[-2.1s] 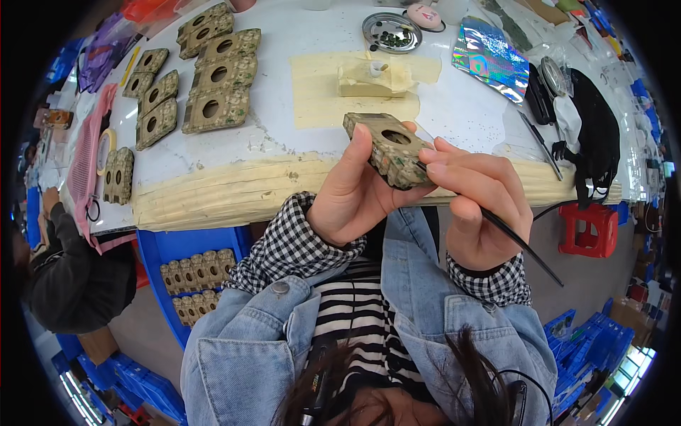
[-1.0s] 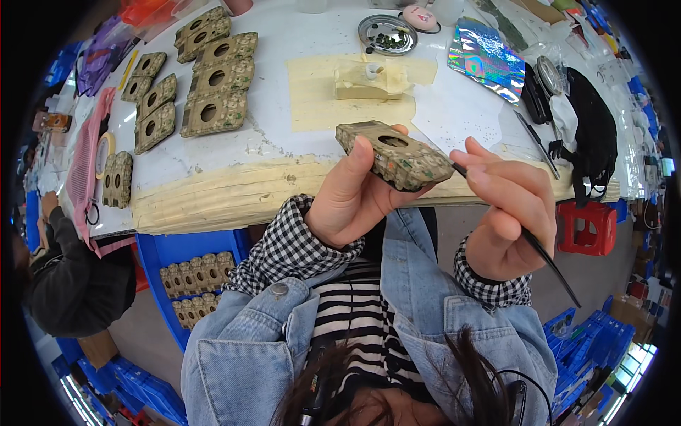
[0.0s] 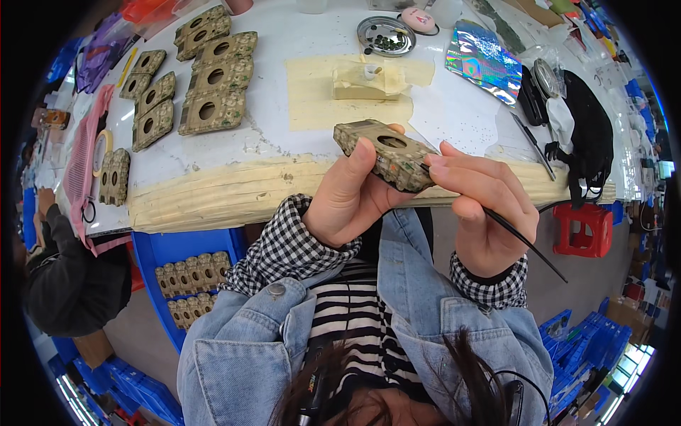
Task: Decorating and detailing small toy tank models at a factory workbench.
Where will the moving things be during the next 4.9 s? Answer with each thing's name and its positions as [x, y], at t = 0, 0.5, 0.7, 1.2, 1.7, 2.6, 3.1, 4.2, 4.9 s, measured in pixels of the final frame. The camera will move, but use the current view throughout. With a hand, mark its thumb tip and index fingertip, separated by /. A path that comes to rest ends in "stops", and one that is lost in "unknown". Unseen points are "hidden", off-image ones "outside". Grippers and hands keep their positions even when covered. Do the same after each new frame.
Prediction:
camouflage toy tank hull: [388, 154] [387, 153] [387, 154] [388, 154] [377, 159] [354, 151] stops
black tweezers: [495, 216] [494, 216] [494, 216] [495, 215] [499, 176] [436, 95] [478, 132] [444, 141] [448, 136]
thin wooden glue applicator stick: [377, 70] [377, 70] [377, 70] [377, 70] [377, 70] [381, 64] [394, 108] [381, 129] [385, 124]
right hand: [437, 209]/[442, 169] [436, 207]/[441, 169] [436, 206]/[441, 168] [439, 208]/[445, 167] [462, 147]/[468, 128] [403, 66]/[407, 57] [430, 103]/[429, 88] [398, 124]/[398, 119] [407, 108]/[402, 106]

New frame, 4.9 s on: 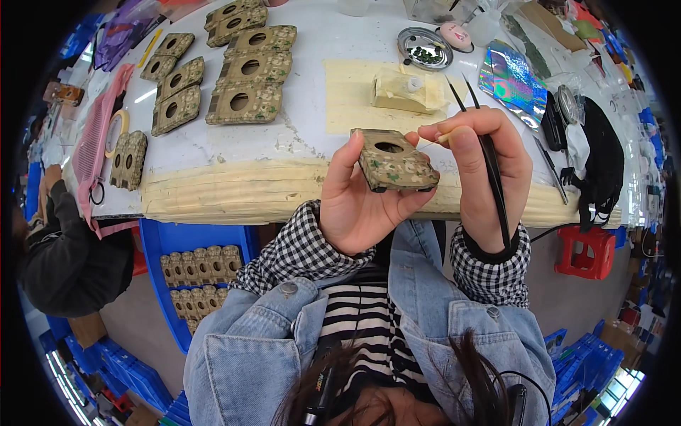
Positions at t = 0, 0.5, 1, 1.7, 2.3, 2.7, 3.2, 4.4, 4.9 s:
camouflage toy tank hull: [393, 160] [393, 159] [393, 160] [389, 161] [438, 197] [445, 192] [444, 193] [443, 192] [434, 178]
black tweezers: [488, 160] [483, 158] [483, 157] [473, 112] [540, 196] [536, 173] [530, 171] [539, 171] [557, 201]
thin wooden glue applicator stick: [434, 142] [427, 142] [427, 142] [431, 79] [411, 80] stops
left hand: [351, 133]/[410, 130] [350, 133]/[409, 132] [343, 133]/[410, 131] [344, 135]/[416, 139] [413, 157]/[463, 165] [418, 152]/[463, 161] [416, 151]/[461, 157] [418, 151]/[461, 159] [392, 137]/[457, 155]
right hand: [454, 129]/[448, 126] [445, 131]/[438, 128] [444, 130]/[440, 128] [448, 77]/[457, 75] [523, 185]/[519, 171] [523, 163]/[503, 166] [516, 162]/[498, 168] [528, 161]/[506, 164] [550, 197]/[505, 189]

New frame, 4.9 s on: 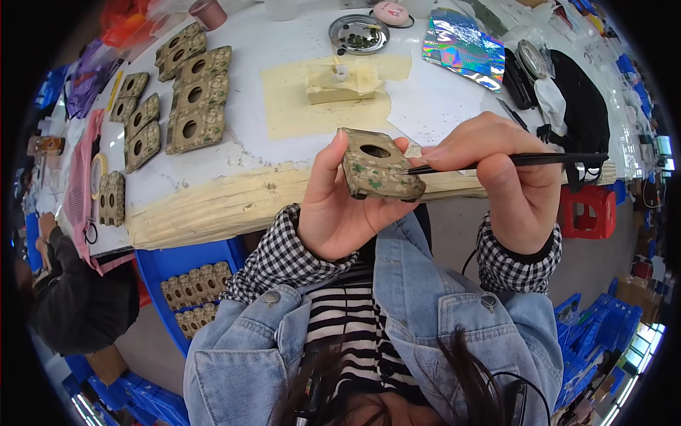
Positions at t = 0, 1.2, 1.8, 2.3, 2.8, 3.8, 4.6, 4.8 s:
black tweezers: [509, 161] [472, 159] stops
right hand: [494, 157]/[443, 159] [426, 163]/[403, 159] [423, 164]/[403, 160] [421, 166]/[401, 160] [433, 158]/[399, 158] [439, 161]/[401, 162] [430, 164]/[396, 162] [427, 164]/[398, 163]

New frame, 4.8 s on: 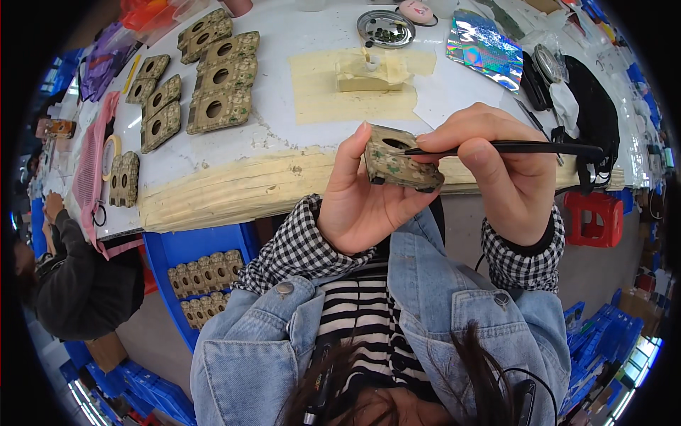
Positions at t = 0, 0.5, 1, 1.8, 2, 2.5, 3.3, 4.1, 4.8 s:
camouflage toy tank hull: [400, 157] [400, 157] [399, 157] [361, 149] [320, 148] [309, 140] [328, 140] [342, 145] [340, 145]
black tweezers: [502, 147] [502, 149] [501, 151] [489, 106] [462, 120] [457, 95] [440, 73] [425, 108] [424, 106]
thin wooden glue applicator stick: [368, 59] [368, 59] [368, 59] [368, 59] [368, 59] [368, 59] [377, 47] [362, 114] [362, 114]

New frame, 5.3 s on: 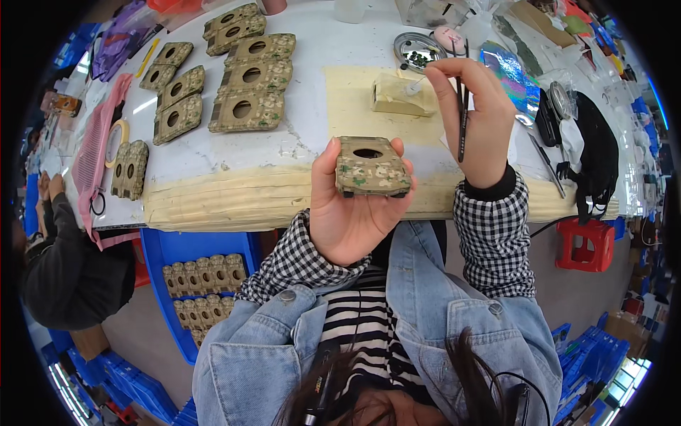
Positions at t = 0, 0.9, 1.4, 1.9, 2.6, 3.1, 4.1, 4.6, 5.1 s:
camouflage toy tank hull: [371, 165] [436, 190] [437, 190] [436, 191] [437, 190] [432, 180] [427, 184] stops
black tweezers: [463, 103] [531, 186] [526, 180] [523, 179] [534, 174] [554, 182] [540, 186] stops
left hand: [325, 140]/[400, 144] [405, 142]/[457, 159] [403, 141]/[455, 155] [400, 143]/[452, 156] [405, 143]/[454, 156] [389, 142]/[452, 154] [385, 144]/[453, 165] [383, 145]/[450, 164] [375, 144]/[441, 159]
right hand: [434, 73]/[443, 69] [511, 180]/[504, 170] [505, 175]/[494, 172] [502, 176]/[492, 173] [518, 167]/[504, 166] [533, 186]/[500, 180] [498, 192]/[473, 182] stops

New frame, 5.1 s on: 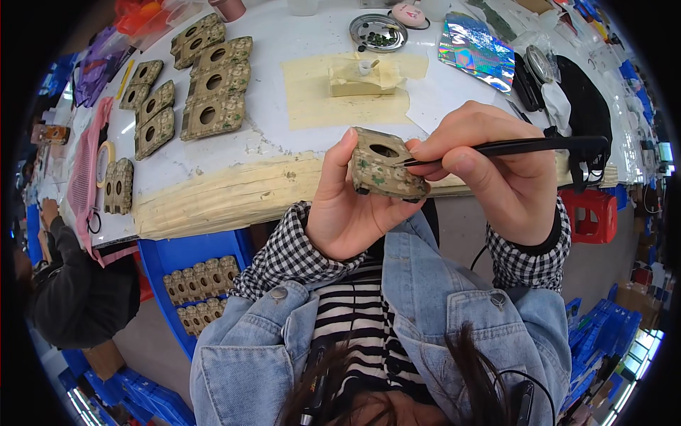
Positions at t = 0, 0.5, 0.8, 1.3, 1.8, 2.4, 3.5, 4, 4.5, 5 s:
camouflage toy tank hull: [387, 163] [386, 163] [384, 163] [381, 162] [359, 154] [351, 153] hidden [350, 156] [346, 155] [379, 165]
black tweezers: [504, 148] [503, 147] [502, 147] [506, 139] [448, 94] [432, 82] [453, 134] [465, 128] [419, 72] [525, 148]
thin wooden glue applicator stick: [373, 64] [373, 64] [373, 64] [373, 64] [373, 64] [376, 61] [389, 133] [400, 121] [375, 55] [377, 60]
right hand: [451, 159]/[428, 151] [450, 159]/[424, 151] [445, 157]/[423, 150] [485, 141]/[436, 129] [410, 68]/[414, 52] [396, 59]/[399, 49] [406, 118]/[404, 113] [419, 106]/[415, 101] [388, 47]/[398, 44] [509, 132]/[511, 102]

